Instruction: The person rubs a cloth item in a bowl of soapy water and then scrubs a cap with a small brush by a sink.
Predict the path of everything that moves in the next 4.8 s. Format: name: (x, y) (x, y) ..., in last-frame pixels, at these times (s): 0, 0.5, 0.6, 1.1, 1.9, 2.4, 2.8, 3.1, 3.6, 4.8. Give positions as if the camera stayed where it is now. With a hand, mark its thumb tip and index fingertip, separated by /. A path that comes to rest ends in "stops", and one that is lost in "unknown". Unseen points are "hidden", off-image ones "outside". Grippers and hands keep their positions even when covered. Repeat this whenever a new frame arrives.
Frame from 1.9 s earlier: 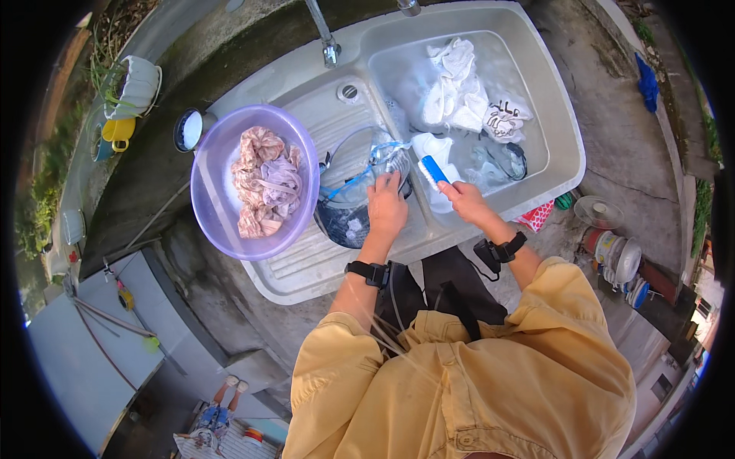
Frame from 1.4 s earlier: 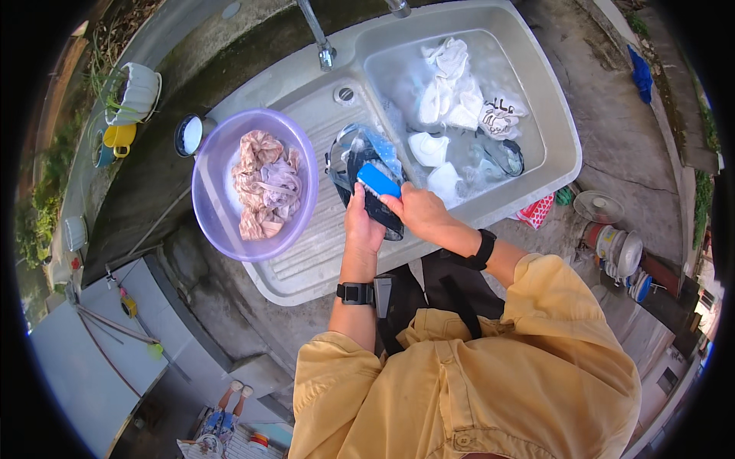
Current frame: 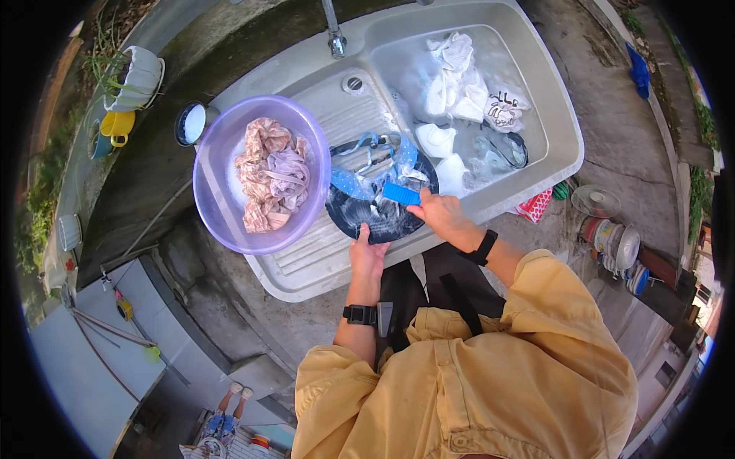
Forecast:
dark visor cap with blue dotted band: (379, 189) (378, 185) (376, 186) (378, 186) (365, 196) (367, 198) (369, 197) (372, 192) (382, 187) (380, 179)
small blue scrub brush: (402, 195) (428, 180) (409, 195) (405, 215) (402, 198) (406, 198) (409, 163) (407, 155) (387, 188) (399, 202)
left hand: (364, 222)/(374, 218) (366, 214)/(389, 206) (372, 213)/(395, 204) (383, 213)/(400, 204) (403, 218)/(403, 210) (396, 225)/(390, 220) (404, 224)/(398, 217) (344, 229)/(348, 223) (381, 234)/(375, 223) (360, 218)/(377, 205)
right hand: (414, 207)/(430, 201) (427, 201)/(445, 199) (414, 215)/(432, 213) (416, 228)/(434, 223) (417, 209)/(430, 198) (419, 204)/(431, 188) (420, 179)/(435, 165) (417, 170)/(431, 155) (395, 209)/(412, 199) (405, 221)/(423, 215)

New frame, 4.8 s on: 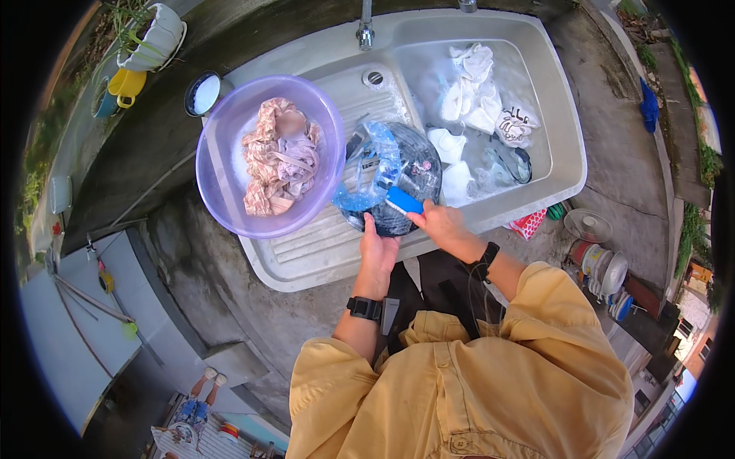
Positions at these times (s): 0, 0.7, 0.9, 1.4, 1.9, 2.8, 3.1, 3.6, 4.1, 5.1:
dark visor cap with blue dotted band: (387, 177) (389, 171) (390, 173) (389, 167) (391, 165) (394, 158) (393, 165) (391, 165) (396, 159) (398, 163)
small blue scrub brush: (404, 202) (425, 180) (402, 194) (389, 209) (392, 202) (380, 211) (410, 189) (384, 211) (406, 190) (397, 211)
left hand: (363, 213)/(381, 203) (353, 197)/(363, 199) (360, 200)/(373, 199) (370, 204)/(385, 194) (355, 201)/(365, 202) (362, 216)/(374, 208) (356, 219)/(368, 212) (364, 217)/(369, 210) (364, 213)/(372, 207) (365, 198)/(376, 188)
right hand: (408, 221)/(427, 218) (432, 196)/(448, 188) (407, 210)/(424, 214) (399, 226)/(418, 225) (399, 216)/(418, 217) (386, 231)/(407, 229) (412, 205)/(431, 202) (396, 215)/(415, 210) (407, 208)/(425, 208) (404, 228)/(421, 226)

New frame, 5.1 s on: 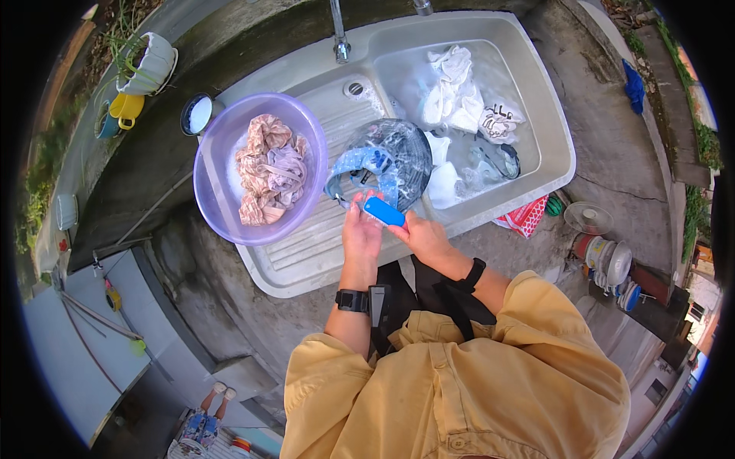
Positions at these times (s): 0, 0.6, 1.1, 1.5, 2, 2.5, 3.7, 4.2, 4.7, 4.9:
dark visor cap with blue dotted band: (382, 166) (387, 165) (391, 162) (393, 163) (385, 170) (385, 174) (367, 185) stops
small blue scrub brush: (385, 212) (405, 199) (390, 195) (389, 191) (407, 166) (379, 187) (402, 164) (374, 186) (370, 184) (387, 162)
left hand: (353, 202)/(363, 192) (352, 191)/(367, 185) (369, 185)/(370, 179) (369, 188)/(376, 179) (365, 197)/(368, 191) (360, 214)/(357, 215) (363, 178)/(370, 178) (354, 186)/(372, 179) (348, 184)/(368, 174) (347, 183)/(365, 172)
right hand: (392, 229)/(410, 226) (413, 214)/(429, 212) (400, 214)/(419, 215) (401, 207)/(421, 210) (409, 188)/(428, 194) (384, 204)/(404, 199) (400, 180)/(415, 189) (380, 199)/(401, 203) (379, 191)/(398, 196) (385, 181)/(404, 185)

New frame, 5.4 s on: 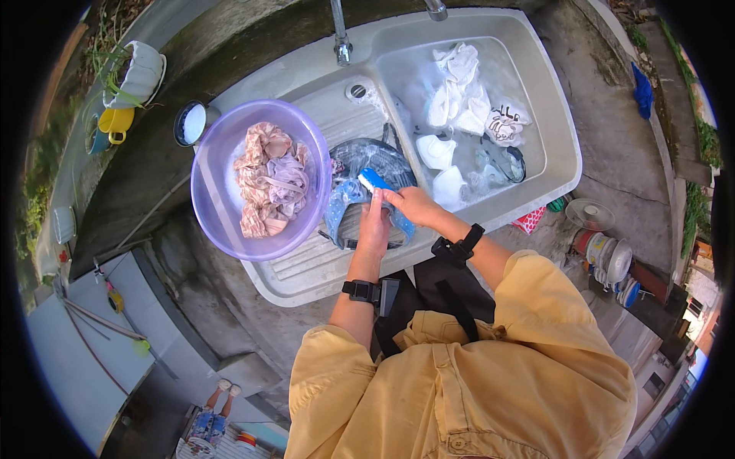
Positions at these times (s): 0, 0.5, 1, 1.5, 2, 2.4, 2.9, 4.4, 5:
dark visor cap with blue dotted band: (367, 186) (366, 182) (366, 180) (365, 174) (366, 195) (366, 198) (372, 204) (383, 207) (379, 214)
small blue scrub brush: (376, 184) (415, 196) (417, 188) (415, 213) (401, 160) (387, 182) (377, 161) (415, 169) (406, 176)
left hand: (367, 190)/(382, 187) (368, 184)/(387, 178) (395, 198)/(397, 199) (383, 196)/(401, 190) (389, 229)/(396, 230) (375, 223)/(380, 224) (350, 205)/(352, 204) (350, 216)/(352, 214) (346, 225)/(333, 218)
right hand: (383, 193)/(400, 205) (413, 214)/(431, 215) (422, 203)/(436, 212) (422, 230)/(439, 230) (404, 182)/(423, 180) (396, 196)/(413, 188) (380, 181)/(399, 173) (421, 197)/(433, 187) (420, 200)/(428, 189)

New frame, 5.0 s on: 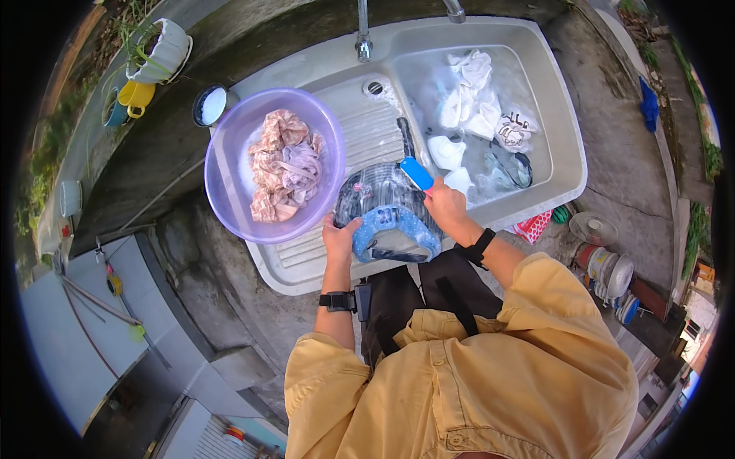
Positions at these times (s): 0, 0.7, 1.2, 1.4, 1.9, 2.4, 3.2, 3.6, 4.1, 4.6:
dark visor cap with blue dotted band: (388, 210) (399, 197) (401, 187) (396, 198) (392, 195) (392, 196) (395, 192) (412, 175) (398, 186) (403, 188)
small blue scrub brush: (417, 174) (376, 179) (360, 205) (388, 144) (382, 190) (388, 198) (366, 203) (451, 136) (446, 163) (399, 221)
left hand: (355, 218)/(342, 211) (373, 221)/(366, 215) (372, 221)/(364, 211) (369, 221)/(358, 209) (362, 226)/(356, 220) (364, 221)/(359, 218) (370, 219)/(366, 211) (409, 219)/(411, 202) (424, 237)/(418, 221) (383, 230)/(384, 221)
right hand: (429, 198)/(437, 188) (390, 185)/(411, 179) (372, 212)/(390, 199) (383, 167)/(403, 164) (388, 199)/(407, 194) (402, 208)/(421, 200) (383, 202)/(401, 195) (462, 143)/(463, 172) (441, 185)/(446, 191) (416, 223)/(433, 214)

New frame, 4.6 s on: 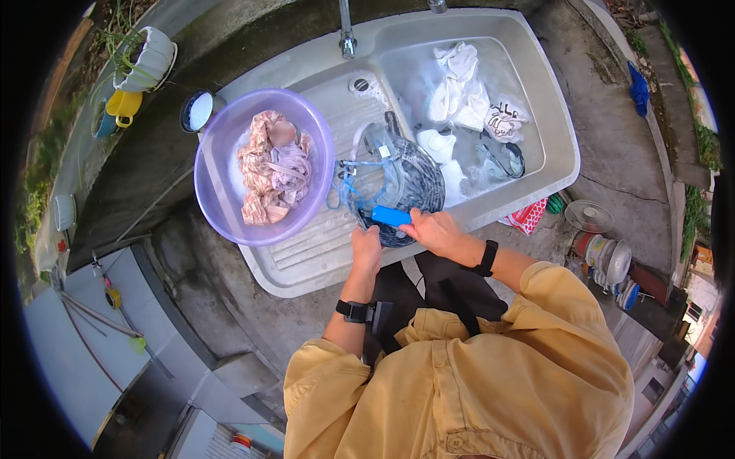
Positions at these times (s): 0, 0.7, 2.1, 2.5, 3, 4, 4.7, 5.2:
dark visor cap with blue dotted band: (394, 184) (382, 191) (373, 196) (371, 197) (365, 198) (366, 198) (371, 204) (395, 202)
small blue scrub brush: (392, 217) (396, 199) (422, 175) (397, 165) (382, 208) (422, 171) (387, 193) (405, 165)
left hand: (376, 226)/(376, 218) (369, 226)/(375, 214) (375, 230)/(378, 220) (381, 238)/(377, 226) (378, 233)/(378, 226) (382, 227)/(390, 218) (340, 227)/(329, 226) (370, 231)/(366, 232)
right hand: (408, 218)/(426, 208) (409, 210)/(426, 202) (425, 200)/(440, 193) (406, 188)/(421, 177) (396, 221)/(411, 212) (431, 195)/(445, 186) (401, 208)/(416, 196) (422, 171)/(429, 155)

